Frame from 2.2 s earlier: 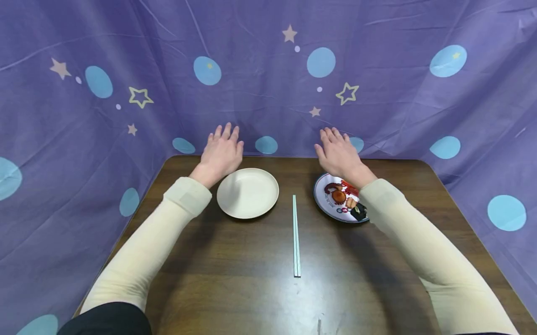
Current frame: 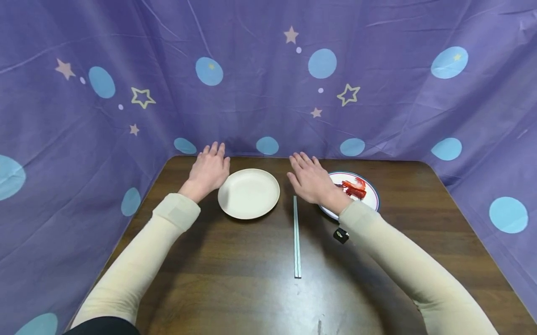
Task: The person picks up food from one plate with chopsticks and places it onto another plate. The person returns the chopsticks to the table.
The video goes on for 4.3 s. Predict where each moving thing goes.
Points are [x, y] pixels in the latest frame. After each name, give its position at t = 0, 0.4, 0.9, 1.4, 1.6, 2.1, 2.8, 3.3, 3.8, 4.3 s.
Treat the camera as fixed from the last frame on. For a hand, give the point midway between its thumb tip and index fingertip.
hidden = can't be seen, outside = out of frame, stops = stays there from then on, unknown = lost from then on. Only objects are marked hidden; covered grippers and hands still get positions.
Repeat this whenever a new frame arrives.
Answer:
left hand: [219, 150] [216, 154] [213, 162] [213, 170] [214, 174] [214, 178] [214, 182] [217, 184] stops
right hand: [283, 165] [281, 171] [281, 180] [281, 191] [282, 195] [284, 206] [291, 225] [291, 235] [291, 239] [291, 243]

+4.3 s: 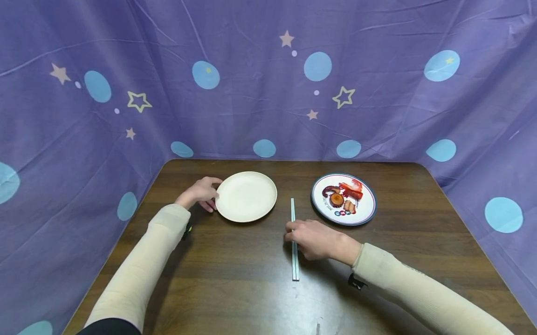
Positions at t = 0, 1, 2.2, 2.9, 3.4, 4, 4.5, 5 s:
pair of pale green chopsticks: [294, 238] [288, 240] [286, 241] [287, 245] [285, 247] [287, 248] [284, 248] [283, 247]
right hand: [289, 245] [282, 251] [274, 253] [269, 259] [268, 260] stops

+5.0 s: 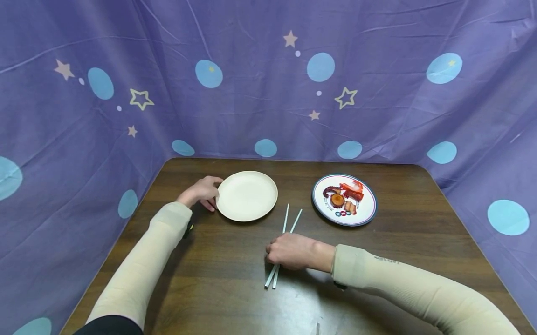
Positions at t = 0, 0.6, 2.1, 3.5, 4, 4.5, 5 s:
pair of pale green chopsticks: [284, 247] [281, 241] [306, 206] [308, 212] [310, 213] [306, 217] [309, 214]
right hand: [273, 261] [270, 254] [300, 198] [292, 204] stops

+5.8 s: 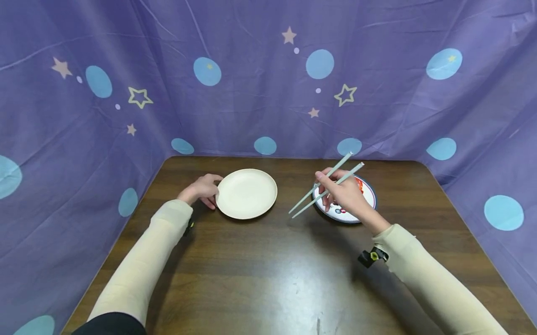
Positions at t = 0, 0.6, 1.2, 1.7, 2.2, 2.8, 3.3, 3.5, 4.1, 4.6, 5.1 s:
pair of pale green chopsticks: [324, 188] [331, 177] [343, 168] [353, 163] [363, 162] [369, 161] [369, 162] [366, 163] [364, 166] stops
right hand: [309, 179] [319, 167] [333, 158] [345, 153] [355, 152] [362, 152] [361, 153] [359, 154] [356, 157] stops

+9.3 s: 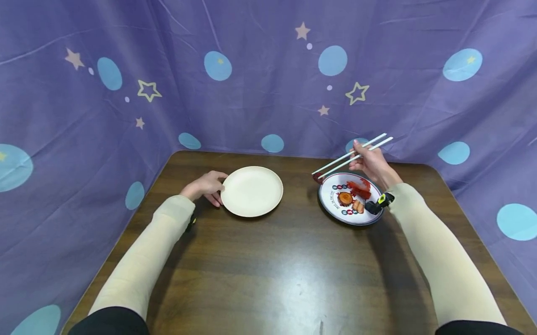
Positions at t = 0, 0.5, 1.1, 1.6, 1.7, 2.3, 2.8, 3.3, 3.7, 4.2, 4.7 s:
pair of pale green chopsticks: [352, 156] [345, 155] [337, 154] [329, 155] [328, 155] [320, 154] [314, 154] [308, 154] [303, 156] [299, 158] [292, 161]
dark red octopus tentacle piece: [315, 177] [309, 176] [302, 175] [296, 177] [295, 177] [287, 176] [281, 177] [274, 177] [270, 178] [266, 180] [259, 182]
right hand: [346, 147] [339, 145] [330, 144] [323, 145] [322, 145] [313, 144] [307, 144] [301, 145] [296, 146] [291, 148] [284, 151]

